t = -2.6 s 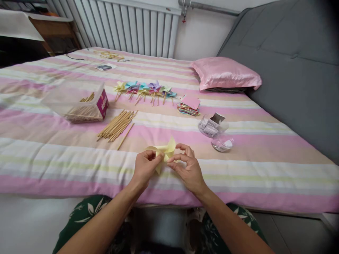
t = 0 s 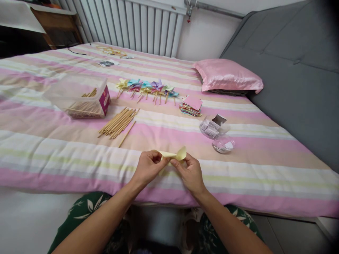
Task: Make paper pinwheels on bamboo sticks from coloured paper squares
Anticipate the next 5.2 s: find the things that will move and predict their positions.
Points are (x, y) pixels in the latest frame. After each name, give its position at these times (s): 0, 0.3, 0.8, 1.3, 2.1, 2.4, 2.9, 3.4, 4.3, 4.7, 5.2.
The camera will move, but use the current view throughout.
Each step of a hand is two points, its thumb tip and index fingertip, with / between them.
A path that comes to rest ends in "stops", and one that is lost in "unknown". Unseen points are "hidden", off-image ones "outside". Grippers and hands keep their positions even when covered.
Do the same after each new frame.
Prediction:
yellow paper pinwheel: (173, 155) (172, 155) (171, 155) (172, 156) (173, 156) (172, 156) (171, 158) (174, 160) (175, 161) (182, 157) (184, 155)
bamboo stick: (127, 135) (127, 135) (127, 135) (127, 135) (127, 135) (127, 135) (127, 135) (127, 135) (139, 138) (147, 161) (146, 163)
left hand: (171, 158)/(163, 166) (172, 158)/(164, 166) (171, 157)/(162, 164) (172, 158)/(164, 165) (172, 159)/(168, 164) (174, 159)/(172, 160) (173, 159)/(171, 162) (174, 164)/(173, 164) (139, 139)/(132, 132) (154, 152)/(155, 151) (156, 150)/(148, 153)
right hand: (172, 159)/(171, 157) (172, 159)/(171, 156) (172, 159)/(170, 155) (172, 159)/(170, 155) (172, 159)/(170, 155) (174, 157)/(170, 154) (176, 157)/(172, 155) (173, 164)/(172, 161) (176, 162)/(175, 159) (182, 158)/(181, 155) (184, 156)/(182, 152)

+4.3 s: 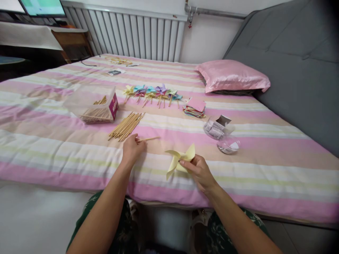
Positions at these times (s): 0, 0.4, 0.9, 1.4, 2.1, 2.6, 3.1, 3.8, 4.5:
yellow paper pinwheel: (180, 160) (186, 156) (187, 154) (185, 156) (180, 168) (178, 166) stops
bamboo stick: (145, 140) (154, 161) (152, 162) (156, 159) (169, 155) stops
left hand: (145, 141)/(139, 134) (160, 152)/(161, 151) (162, 151)/(154, 153) (161, 155)/(159, 158) (171, 159)/(172, 158) (170, 162)/(172, 160) stops
right hand: (180, 161)/(179, 159) (186, 157)/(185, 154) (187, 156)/(186, 152) (185, 157)/(185, 154) (184, 167)/(184, 165) (184, 165)/(183, 163) stops

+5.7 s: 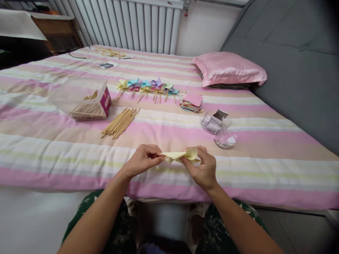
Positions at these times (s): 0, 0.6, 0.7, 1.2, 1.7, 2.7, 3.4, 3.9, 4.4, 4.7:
yellow paper pinwheel: (177, 156) (180, 155) (180, 154) (181, 153) (186, 146) (179, 130) (186, 145) stops
bamboo stick: (164, 156) (166, 157) (166, 157) (167, 158) (170, 152) (165, 143) (170, 152) stops
left hand: (166, 159)/(167, 162) (168, 160)/(171, 159) (168, 160)/(171, 159) (170, 160)/(171, 159) (167, 155)/(170, 157) (164, 148)/(167, 149) (166, 154)/(169, 157) stops
right hand: (181, 157)/(184, 155) (182, 155)/(185, 153) (182, 155)/(185, 153) (183, 155)/(185, 153) (188, 146)/(189, 143) (184, 148)/(181, 141) (192, 144)/(192, 140) (189, 146)/(190, 144) (188, 148)/(187, 147) (188, 147)/(188, 147)

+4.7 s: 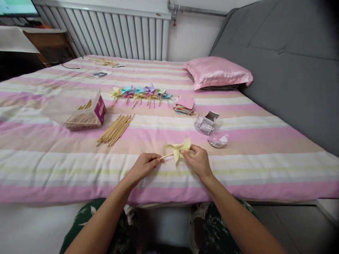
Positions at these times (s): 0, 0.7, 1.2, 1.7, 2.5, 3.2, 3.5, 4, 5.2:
yellow paper pinwheel: (179, 150) (180, 148) (180, 149) (172, 138) (170, 136) (172, 137) (176, 140) (182, 146) (184, 145)
bamboo stick: (165, 157) (165, 157) (165, 156) (159, 148) (158, 147) (159, 148) (162, 151) (168, 155) (171, 158)
left hand: (162, 159)/(165, 163) (163, 159)/(166, 163) (163, 159)/(166, 163) (158, 153)/(161, 155) (156, 152)/(160, 153) (157, 153)/(161, 154) (160, 155)/(164, 157) (165, 159)/(169, 161) (171, 163)/(173, 165)
right hand: (182, 150)/(182, 150) (182, 150)/(181, 148) (182, 149)/(182, 150) (179, 149)/(183, 139) (178, 152)/(180, 142) (184, 152)/(178, 144) (182, 146)/(182, 142) (183, 145)/(183, 146) (184, 145)/(184, 145)

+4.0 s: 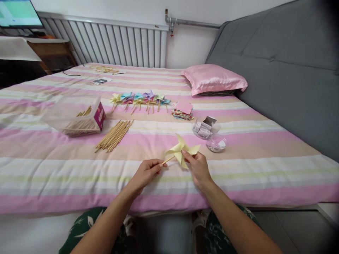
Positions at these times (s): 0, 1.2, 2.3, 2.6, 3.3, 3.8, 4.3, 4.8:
yellow paper pinwheel: (181, 151) (183, 150) (175, 143) (175, 143) (177, 144) (182, 151) (183, 151) (174, 140)
left hand: (164, 165)/(168, 167) (170, 169)/(172, 171) (166, 163)/(168, 164) (166, 164)/(168, 164) (167, 165)/(169, 166) (170, 168)/(172, 171) (169, 168)/(171, 171) (164, 162)/(167, 161)
right hand: (182, 150)/(182, 151) (182, 150)/(182, 150) (179, 155)/(177, 153) (190, 151)/(196, 138) (185, 151)/(182, 148) (183, 151)/(183, 149) (182, 151)/(182, 151) (185, 149)/(186, 145)

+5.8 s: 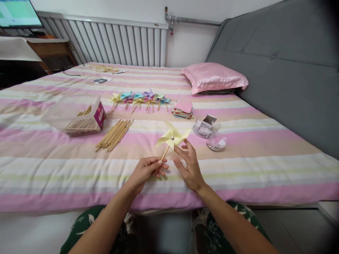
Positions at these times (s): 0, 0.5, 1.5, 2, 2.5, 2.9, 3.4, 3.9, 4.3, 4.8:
yellow paper pinwheel: (173, 138) (177, 141) (178, 143) (179, 144) (178, 143) (173, 139) (175, 145) (177, 146) (177, 146) (155, 133)
bamboo stick: (164, 155) (168, 158) (172, 163) (173, 163) (172, 163) (168, 158) (161, 153) (162, 155) (163, 155) (154, 151)
left hand: (165, 161)/(168, 161) (170, 164)/(172, 164) (176, 171)/(178, 170) (176, 171)/(178, 170) (176, 170)/(178, 169) (170, 164)/(172, 163) (155, 159)/(161, 156) (158, 159)/(162, 159) (158, 159)/(163, 160) (158, 155)/(158, 157)
right hand: (175, 159)/(172, 147) (174, 159)/(174, 149) (177, 155)/(177, 152) (179, 153)/(177, 154) (179, 154)/(177, 154) (183, 153)/(181, 151) (183, 152)/(185, 147) (179, 153)/(180, 151) (179, 153)/(180, 151) (181, 153)/(186, 149)

